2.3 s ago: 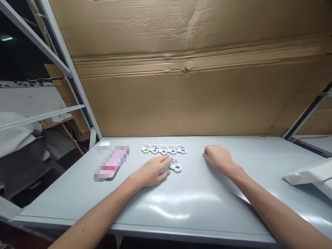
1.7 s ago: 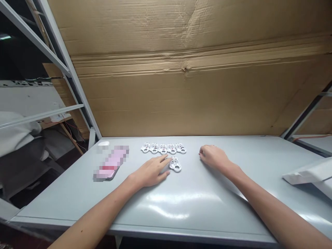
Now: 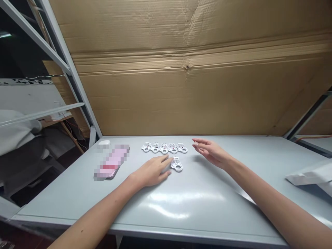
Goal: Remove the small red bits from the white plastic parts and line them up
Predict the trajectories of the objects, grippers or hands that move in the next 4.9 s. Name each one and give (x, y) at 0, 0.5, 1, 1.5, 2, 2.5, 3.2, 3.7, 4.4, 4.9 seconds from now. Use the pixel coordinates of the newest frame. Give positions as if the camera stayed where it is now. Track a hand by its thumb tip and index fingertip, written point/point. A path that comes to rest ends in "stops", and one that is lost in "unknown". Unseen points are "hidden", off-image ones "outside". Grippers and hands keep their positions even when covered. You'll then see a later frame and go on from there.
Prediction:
white plastic ring part: (177, 164) (177, 164) (177, 164) (177, 164) (177, 164) (177, 164) (177, 164) (175, 163) (179, 164) (199, 154)
small red bit: (193, 141) (194, 142) (185, 148) (184, 149) (184, 150) (183, 152) (178, 158) hidden hidden hidden
left hand: (170, 172)/(175, 160) (170, 172)/(175, 161) (170, 172)/(175, 161) (170, 172)/(175, 161) (170, 172)/(174, 161) (171, 172)/(175, 161) (172, 172)/(175, 164) (172, 173)/(173, 171) (172, 175)/(174, 164) (172, 175)/(174, 166)
right hand: (192, 144)/(192, 141) (192, 141)/(191, 146) (187, 147)/(185, 151) (185, 149)/(184, 150) (186, 150)/(184, 152) (183, 153)/(183, 157) (179, 161)/(175, 163) (180, 165)/(174, 165) (182, 172)/(176, 162) (201, 159)/(198, 156)

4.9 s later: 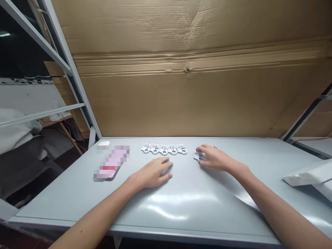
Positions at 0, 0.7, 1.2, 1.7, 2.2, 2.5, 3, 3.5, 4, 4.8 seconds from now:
white plastic ring part: (199, 156) (190, 147) (189, 147) (190, 146) (189, 145) (189, 145) (190, 145) (194, 145) (197, 147) (197, 147)
white plastic ring part: (173, 149) (173, 149) (173, 149) (173, 149) (173, 149) (173, 149) (173, 148) (178, 147) (179, 145) (179, 145)
white plastic ring part: (182, 149) (182, 149) (182, 149) (181, 146) (181, 145) (180, 144) (182, 145) (186, 145) stops
left hand: (171, 176)/(173, 168) (163, 160)/(166, 153) (155, 151)/(154, 147) (158, 155)/(157, 149) (160, 157)/(160, 151) (164, 161)/(163, 151) (167, 161)/(165, 151) (170, 161)/(169, 152) (170, 170)/(172, 164) (175, 170)/(173, 156)
right hand: (201, 161)/(197, 157) (189, 157)/(185, 152) (188, 159)/(184, 151) (181, 164)/(178, 152) (180, 163)/(177, 153) (177, 165)/(175, 151) (177, 164)/(175, 153) (183, 163)/(180, 153) (178, 172)/(173, 165) (176, 170)/(174, 158)

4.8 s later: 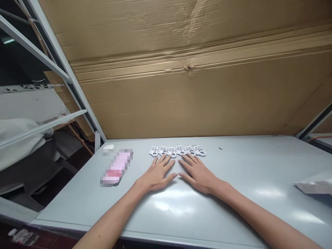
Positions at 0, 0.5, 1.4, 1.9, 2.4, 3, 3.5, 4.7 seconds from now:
white plastic ring part: (154, 151) (155, 151) (166, 165) (176, 171) (176, 172) (176, 172) (176, 173) (155, 159)
small red bit: hidden hidden hidden hidden (178, 167) (186, 155) (185, 157) (211, 153)
left hand: (178, 176)/(176, 160) (158, 158)/(158, 149) (168, 171)/(168, 154) (178, 181)/(176, 167) (180, 179)/(176, 166) (177, 179)/(177, 166) (178, 180)/(177, 166) (156, 163)/(159, 150)
right hand: (179, 174)/(177, 162) (180, 173)/(178, 167) (181, 172)/(179, 167) (181, 171)/(178, 172) (182, 168)/(178, 172) (187, 158)/(183, 154) (188, 161)/(185, 156) (214, 155)/(211, 144)

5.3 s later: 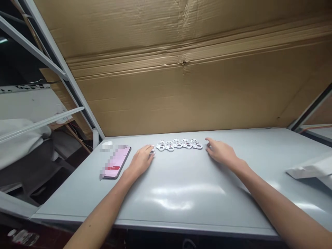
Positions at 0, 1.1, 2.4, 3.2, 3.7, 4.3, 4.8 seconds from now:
white plastic ring part: (161, 146) (161, 146) (174, 167) stops
small red bit: hidden hidden hidden (175, 160) (186, 146) (182, 149) (195, 143)
left hand: (153, 154)/(155, 148) (161, 157)/(159, 146) (177, 175)/(178, 165) (176, 172)/(174, 164) (173, 171)/(175, 161) stops
right hand: (210, 148)/(206, 142) (176, 171)/(172, 162) (178, 167)/(173, 167) (179, 158)/(176, 162) (186, 147)/(185, 144) (187, 150)/(181, 147) (196, 146)/(191, 145)

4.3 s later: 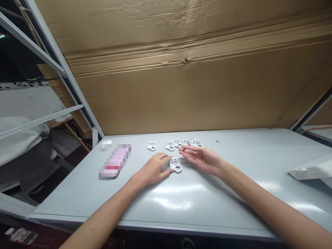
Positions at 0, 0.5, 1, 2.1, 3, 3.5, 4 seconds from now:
white plastic ring part: (176, 165) (176, 165) (176, 165) (162, 154) (159, 145) stops
small red bit: (183, 149) (196, 142) (210, 146) (211, 155) stops
left hand: (174, 170)/(175, 161) (174, 170)/(175, 161) (174, 174)/(178, 160) (163, 160)/(161, 166) (167, 162)/(164, 149) (175, 168)/(174, 154) (176, 170)/(175, 158)
right hand: (188, 150)/(183, 147) (197, 146)/(193, 144) (210, 149)/(205, 145) (184, 165)/(180, 164) (184, 165)/(180, 164) (182, 165)/(177, 162) (183, 164)/(178, 162)

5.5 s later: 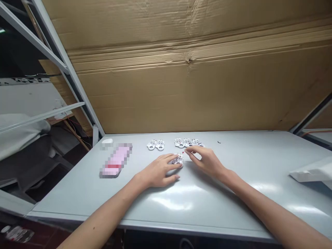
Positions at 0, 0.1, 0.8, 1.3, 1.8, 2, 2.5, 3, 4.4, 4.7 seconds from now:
white plastic ring part: (178, 160) (178, 160) (178, 160) (178, 160) (178, 159) (177, 160) (177, 160) (171, 151) (169, 145) (169, 145)
white plastic ring part: (179, 142) (179, 142) (179, 142) (179, 142) (179, 142) (179, 142) (179, 142) (179, 142) (180, 152) (180, 153)
small red bit: (183, 153) (186, 150) (187, 151) (186, 150) (191, 145) (198, 147) (204, 151) (211, 155) stops
left hand: (179, 178)/(183, 169) (179, 179)/(183, 168) (178, 177)/(182, 167) (177, 177)/(181, 166) (177, 177)/(182, 167) (177, 176)/(181, 167) (177, 173)/(182, 171) (176, 172)/(176, 156) (165, 157)/(161, 146) (171, 162)/(170, 152)
right hand: (189, 154)/(184, 154) (191, 151)/(187, 151) (190, 147)/(190, 149) (188, 149)/(187, 148) (191, 147)/(188, 148) (198, 150)/(197, 153) (211, 152)/(208, 153) (185, 164)/(179, 163) (185, 157)/(180, 157) (185, 157)/(180, 154)

